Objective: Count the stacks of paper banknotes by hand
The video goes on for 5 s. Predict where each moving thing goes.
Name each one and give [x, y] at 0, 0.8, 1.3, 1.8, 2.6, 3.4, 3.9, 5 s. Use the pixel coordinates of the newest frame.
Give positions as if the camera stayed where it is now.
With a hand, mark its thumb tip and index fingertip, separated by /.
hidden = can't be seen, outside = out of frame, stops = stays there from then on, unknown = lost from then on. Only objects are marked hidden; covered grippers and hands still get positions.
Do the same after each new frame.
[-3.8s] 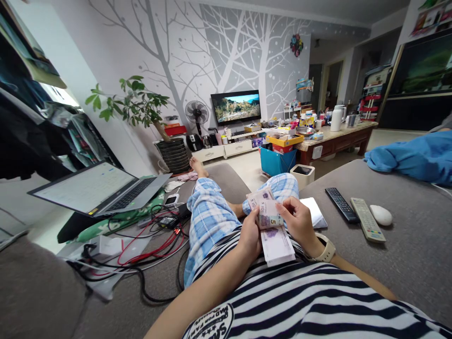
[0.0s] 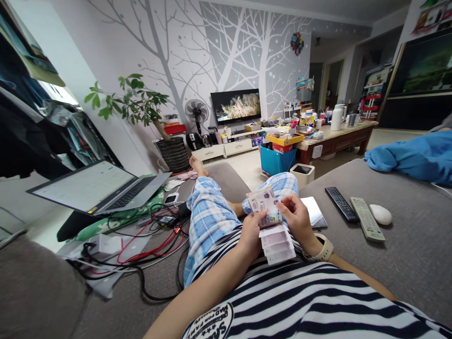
right hand: [277, 204]/[282, 206] [279, 208]/[283, 218] [279, 209]/[278, 215] [282, 209]/[278, 219] [279, 203]/[282, 213] [280, 208]/[279, 214] [281, 210]/[279, 215] [279, 203]/[281, 211]

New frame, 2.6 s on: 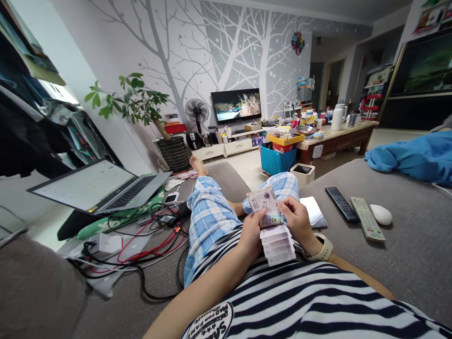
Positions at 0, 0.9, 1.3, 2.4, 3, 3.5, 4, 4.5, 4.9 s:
right hand: [279, 203]/[283, 213] [280, 208]/[279, 214] [282, 210]/[280, 215] [279, 203]/[281, 211] [279, 209]/[280, 217] [279, 212]/[278, 217] [280, 211]/[279, 218] [275, 208]/[278, 198] [278, 201]/[270, 207]

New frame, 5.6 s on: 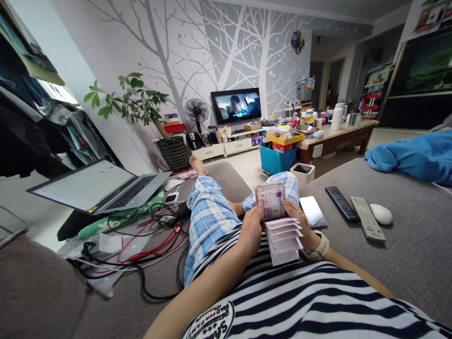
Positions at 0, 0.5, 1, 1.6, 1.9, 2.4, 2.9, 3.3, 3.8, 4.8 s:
stack of purple banknotes: [277, 223] [270, 223] stops
left hand: [266, 201]/[274, 204] [256, 202]/[262, 205] [258, 204]/[263, 203] [261, 204]/[266, 202] [261, 204]/[266, 203] [260, 204]/[266, 204] [260, 206]/[264, 207] [260, 207]/[264, 208] [261, 207]/[264, 209] [265, 209]/[262, 206]
right hand: [283, 201]/[273, 203] [287, 206]/[276, 209] [275, 209]/[280, 218] [274, 203]/[281, 212] [274, 202]/[278, 210] [274, 204]/[279, 210] [276, 208]/[276, 211] [275, 208]/[274, 212] [278, 208]/[276, 213] [276, 204]/[282, 215]

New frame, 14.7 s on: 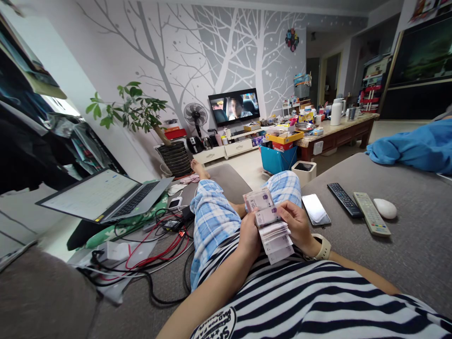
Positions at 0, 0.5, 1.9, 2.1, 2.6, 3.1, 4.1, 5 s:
right hand: [279, 207]/[277, 217] [276, 203]/[280, 210] [276, 207]/[276, 214] [276, 208]/[275, 212] [278, 208]/[276, 212] [279, 207]/[277, 215] [278, 206]/[276, 205] [277, 211]/[278, 206]

